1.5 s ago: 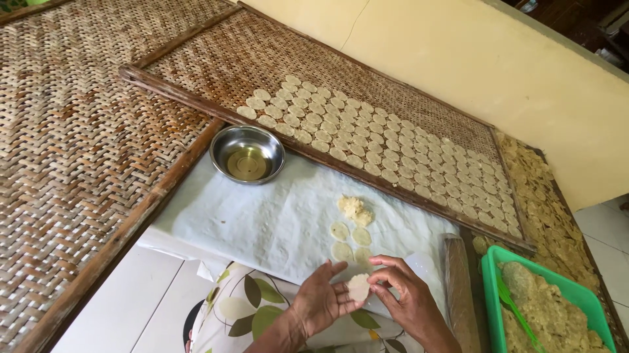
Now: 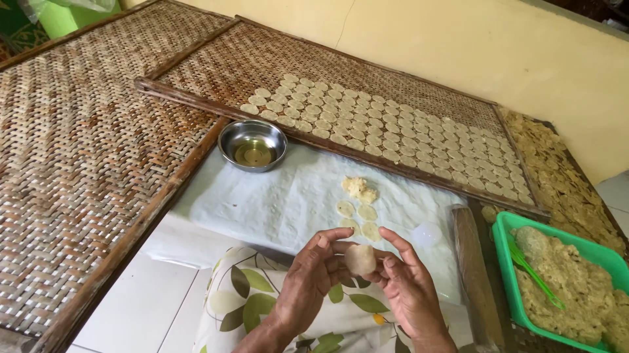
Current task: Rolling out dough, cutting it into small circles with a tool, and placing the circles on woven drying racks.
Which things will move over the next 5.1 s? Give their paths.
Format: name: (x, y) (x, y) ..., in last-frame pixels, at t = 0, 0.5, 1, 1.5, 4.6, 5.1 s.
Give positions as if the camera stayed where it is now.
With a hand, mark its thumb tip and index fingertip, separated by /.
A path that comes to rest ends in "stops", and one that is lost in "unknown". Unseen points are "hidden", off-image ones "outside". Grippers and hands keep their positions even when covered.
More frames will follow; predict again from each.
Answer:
thin round dough disc: (361, 260) (385, 257) (401, 261) (397, 222) (259, 91) (256, 89)
left hand: (317, 238)/(349, 232) (346, 241)/(372, 235) (369, 248)/(388, 241) (359, 208)/(365, 203) unknown
right hand: (392, 262)/(382, 234) (403, 258)/(397, 227) (411, 258)/(403, 235) (416, 218)/(407, 203) (281, 97)/(274, 86) (289, 95)/(274, 87)

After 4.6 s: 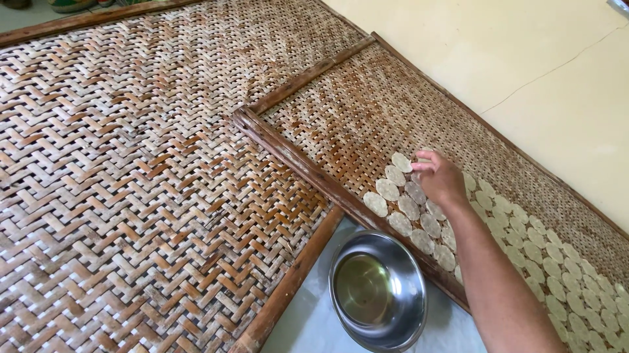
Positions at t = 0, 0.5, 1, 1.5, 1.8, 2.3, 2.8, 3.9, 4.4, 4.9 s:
right hand: (423, 177)/(417, 155) (442, 185)/(423, 163) (404, 305)/(369, 257) (471, 339)/(470, 327) outside outside outside outside outside outside

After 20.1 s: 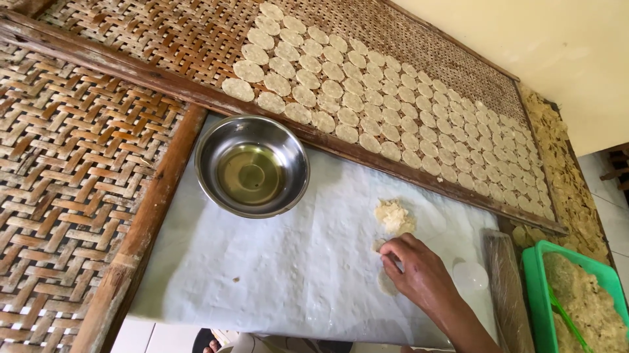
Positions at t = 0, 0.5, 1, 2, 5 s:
dough disc with dark speck: (380, 247) (385, 252) (387, 253) (379, 290) (190, 70)
right hand: (384, 262)/(384, 254) (388, 263)/(392, 256) (396, 253)/(393, 245) (402, 280)/(380, 263) (202, 68)/(197, 48)

